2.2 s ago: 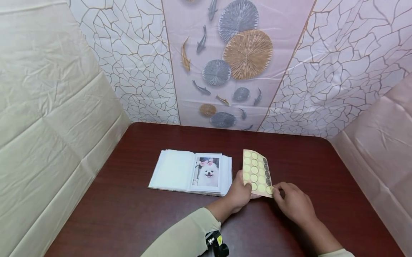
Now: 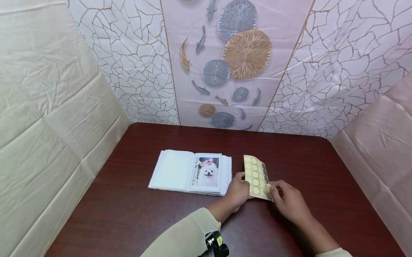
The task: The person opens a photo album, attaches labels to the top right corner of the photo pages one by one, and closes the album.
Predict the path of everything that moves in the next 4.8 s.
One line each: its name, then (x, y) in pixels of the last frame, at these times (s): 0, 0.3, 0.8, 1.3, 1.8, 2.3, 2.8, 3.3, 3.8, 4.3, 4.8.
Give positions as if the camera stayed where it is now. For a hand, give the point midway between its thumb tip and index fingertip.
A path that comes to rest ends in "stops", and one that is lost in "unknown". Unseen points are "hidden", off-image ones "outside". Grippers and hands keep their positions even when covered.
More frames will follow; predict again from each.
round gold sticker: (268, 187) (267, 187) (263, 189) (263, 190) (262, 191) (262, 187) (261, 182) (258, 179) (255, 175) (246, 171) (241, 166)
left hand: (252, 176) (254, 178) (252, 180) (251, 184) (252, 183) (243, 187) (227, 187) (223, 192) (224, 197) (224, 197) unknown
right hand: (273, 185) (272, 186) (269, 188) (268, 188) (267, 188) (268, 186) (268, 182) (264, 179) (260, 175) (253, 171) (246, 167)

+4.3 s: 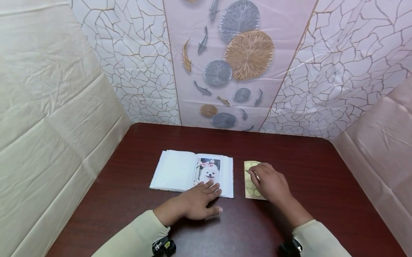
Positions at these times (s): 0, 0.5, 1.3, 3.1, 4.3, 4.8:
round gold sticker: (248, 171) (243, 167) (239, 164) (231, 159) (227, 157) (226, 157)
right hand: (254, 172) (247, 168) (244, 164) (236, 159) (232, 157) (231, 157)

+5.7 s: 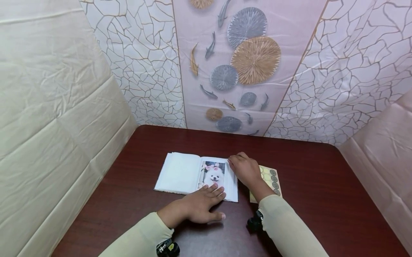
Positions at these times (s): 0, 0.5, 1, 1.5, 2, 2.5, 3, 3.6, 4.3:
right hand: (233, 159) (232, 158) (231, 158) (230, 157) (229, 157) (229, 158) (228, 159) (227, 161) (225, 164)

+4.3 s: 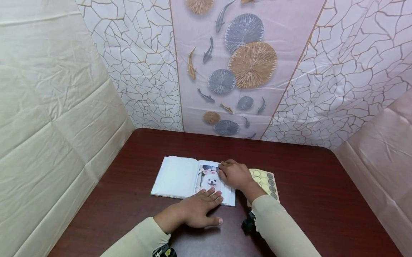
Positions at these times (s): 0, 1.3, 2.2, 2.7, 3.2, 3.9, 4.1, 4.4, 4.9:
left hand: (226, 207) (219, 198) (216, 195) (217, 193) (217, 193) (215, 190) (213, 189) (210, 188) (201, 181)
right hand: (222, 167) (238, 177) (239, 183) (234, 192) (230, 201) stops

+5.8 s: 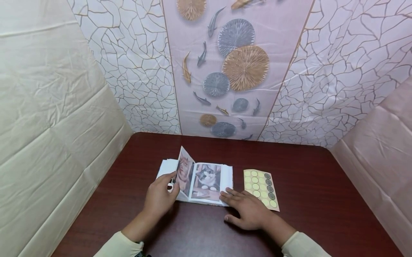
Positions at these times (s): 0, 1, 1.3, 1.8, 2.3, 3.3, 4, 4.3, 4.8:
left hand: (182, 176) (168, 182) (169, 185) (169, 190) (170, 188) (209, 185) (225, 189) (230, 191) (237, 194)

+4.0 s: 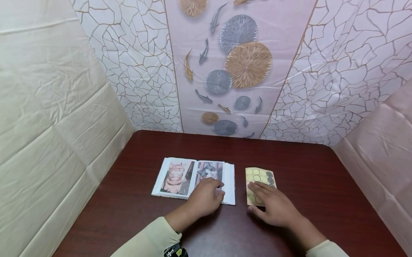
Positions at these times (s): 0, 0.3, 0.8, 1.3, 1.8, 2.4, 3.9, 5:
left hand: (227, 188) (232, 189) (239, 193) (244, 195) (249, 196) (253, 194) (258, 188) (261, 188)
right hand: (253, 194) (258, 194) (265, 195) (268, 195) stops

